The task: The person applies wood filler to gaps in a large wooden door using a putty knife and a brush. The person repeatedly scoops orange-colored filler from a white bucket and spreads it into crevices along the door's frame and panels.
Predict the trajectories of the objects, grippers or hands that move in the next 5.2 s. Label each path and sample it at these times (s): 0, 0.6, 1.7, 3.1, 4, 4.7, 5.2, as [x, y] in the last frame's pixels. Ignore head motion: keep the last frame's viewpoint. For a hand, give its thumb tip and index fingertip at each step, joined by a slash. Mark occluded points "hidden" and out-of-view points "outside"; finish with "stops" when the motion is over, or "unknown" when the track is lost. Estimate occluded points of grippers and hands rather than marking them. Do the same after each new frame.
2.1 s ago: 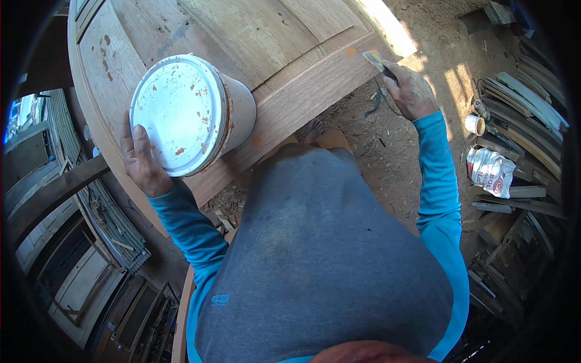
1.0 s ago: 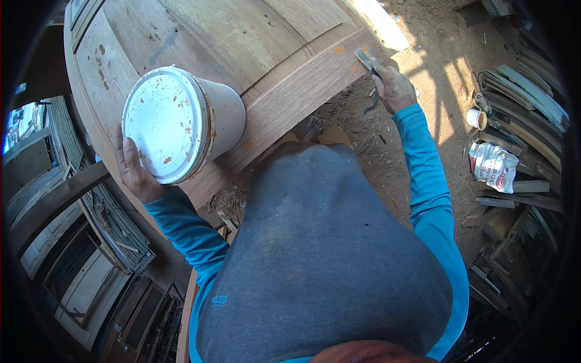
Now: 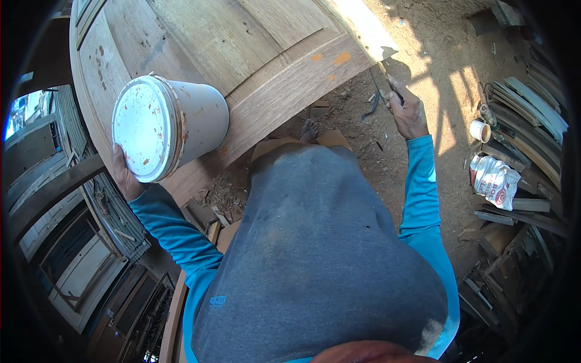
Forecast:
white filler bucket: [189, 124] [230, 74] [250, 47] [240, 49] [224, 48] [215, 50] [215, 50]
white bucket lid: [144, 129] [191, 61] [150, 105] [184, 124] [182, 124] [167, 135] [139, 87]
putty knife: [388, 77] [366, 77] hidden hidden hidden [215, 26] [203, 24]
left hand: [115, 145]/[123, 127] [139, 71]/[152, 57] [121, 129]/[122, 112] [194, 100]/[178, 63] [193, 103]/[176, 64] [126, 136]/[130, 109] [109, 128]/[118, 94]
right hand: [391, 92]/[387, 76] [374, 93]/[373, 76] [256, 41]/[257, 41] [245, 50]/[255, 46] [236, 49]/[232, 47] [239, 30]/[242, 19] [241, 19]/[246, 11]

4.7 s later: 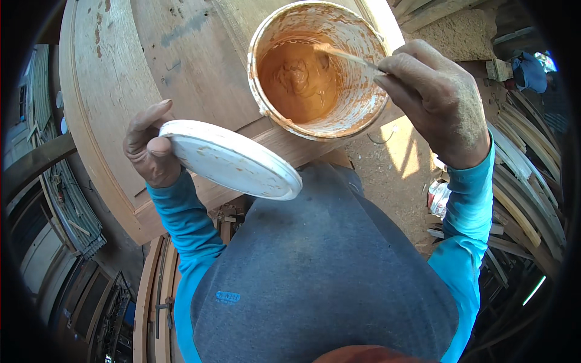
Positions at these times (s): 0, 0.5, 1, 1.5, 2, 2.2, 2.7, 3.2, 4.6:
white bucket lid: [231, 160] [188, 73] [188, 105] [226, 85] [234, 65] [225, 66] [255, 65] [292, 75] [292, 97]
putty knife: [350, 57] [347, 50] [347, 63] [378, 66] [386, 69] [378, 71] [423, 67] [418, 86] [400, 91]
left hand: [164, 149]/[162, 103] [128, 127]/[153, 73] [148, 154]/[157, 102] [141, 105]/[164, 64] [153, 97]/[171, 58] [150, 107]/[164, 65] [187, 76]/[189, 57] [260, 52]/[211, 33] [264, 54]/[224, 40]
right hand: [383, 86]/[389, 76] [384, 72]/[386, 63] [388, 74]/[375, 63] [407, 87]/[417, 76] [411, 90]/[410, 82] [408, 90]/[406, 82] [436, 82]/[419, 66] [423, 105]/[416, 98] [413, 92]/[402, 87]

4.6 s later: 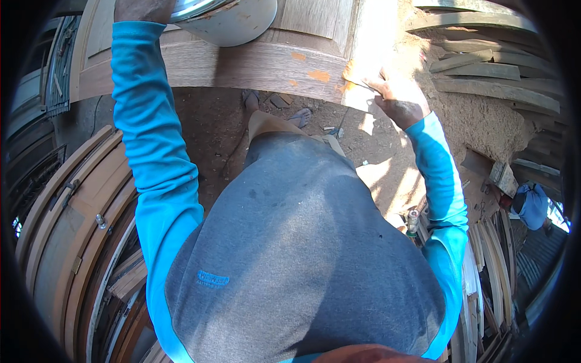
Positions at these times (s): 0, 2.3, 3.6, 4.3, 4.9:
white bucket lid: [200, 6] outside outside outside outside
putty knife: [360, 83] [343, 105] [337, 111] [353, 90] [353, 74]
right hand: [377, 93]/[365, 79] [338, 126]/[348, 108] [332, 129]/[338, 121] [352, 110]/[358, 94] [359, 89]/[361, 76]

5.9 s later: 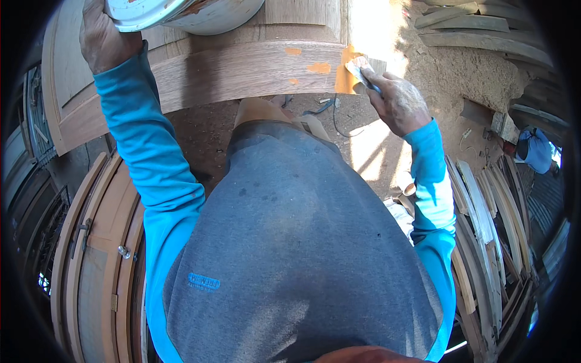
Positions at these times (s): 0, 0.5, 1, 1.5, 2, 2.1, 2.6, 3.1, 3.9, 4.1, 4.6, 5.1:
white filler bucket: [220, 15] [220, 15] [220, 15] [220, 15] [220, 15] [220, 15] [221, 2] outside outside [136, 19] [70, 58] [54, 85]
white bucket lid: [150, 11] [147, 13] [149, 17] [155, 16] outside outside outside outside outside outside hidden hidden
putty knife: [362, 73] [366, 67] [365, 98] [361, 112] [365, 102] [362, 92] [356, 78] [361, 82] [260, 144] [243, 170] [201, 204] [172, 219]
right hand: [372, 92]/[367, 73] [379, 86]/[374, 66] [375, 109]/[368, 90] [374, 126]/[369, 115] [368, 119]/[367, 94] [366, 113]/[367, 85] [359, 106]/[359, 77] [357, 103]/[362, 74] [244, 164]/[270, 140] [231, 184]/[256, 163] [196, 215]/[209, 198] [165, 228]/[178, 216]

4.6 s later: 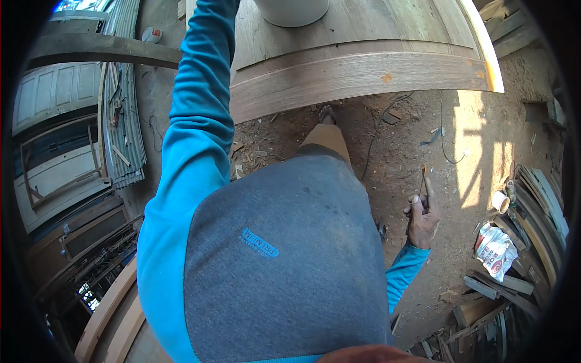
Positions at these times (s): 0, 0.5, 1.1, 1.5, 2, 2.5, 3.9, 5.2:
white filler bucket: [292, 11] [275, 17] stops
putty knife: [422, 184] [408, 194] [260, 122] [232, 106] [234, 118] [231, 122] [243, 119] [290, 132]
left hand: outside [345, 87]/[343, 54] [203, 115]/[196, 87] [212, 134]/[204, 113] [215, 125]/[213, 107] [215, 112]/[216, 87] [213, 103]/[217, 81] [212, 103]/[218, 80]
right hand: [417, 197]/[428, 178] [397, 207]/[414, 190] [261, 139]/[263, 114] [244, 124]/[236, 106] [241, 128]/[239, 114] [235, 142]/[235, 123] [242, 135]/[247, 127] [286, 145]/[291, 140]

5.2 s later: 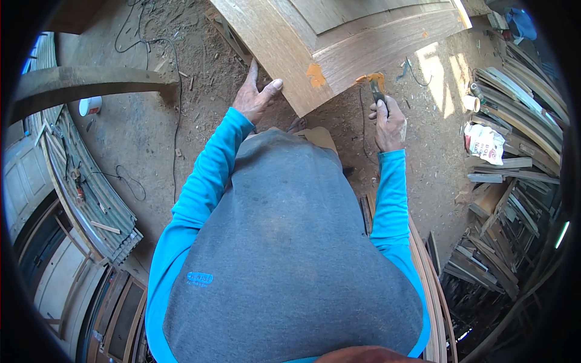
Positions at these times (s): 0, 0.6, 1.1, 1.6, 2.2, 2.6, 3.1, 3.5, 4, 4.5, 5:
putty knife: [377, 91] [341, 83] [320, 84] [317, 82] [370, 75] [343, 104] [363, 96] [339, 82] [317, 55] [333, 57] [324, 64]
left hand: [281, 81]/[253, 59] [275, 80]/[247, 65] [283, 84]/[270, 65] [282, 86]/[272, 66] [281, 85]/[266, 67] [282, 85]/[266, 67] [278, 82]/[259, 68] [280, 83]/[263, 66] [285, 86]/[272, 66] [286, 85]/[277, 64] [282, 85]/[260, 67]
right hand: [380, 103]/[378, 97] [349, 97]/[345, 88] [338, 102]/[330, 82] [330, 100]/[324, 81] [371, 91]/[367, 71] [345, 120]/[346, 96] [367, 113]/[367, 103] [350, 99]/[348, 89] [333, 68]/[337, 67] [348, 66]/[346, 64] [349, 66]/[334, 58]

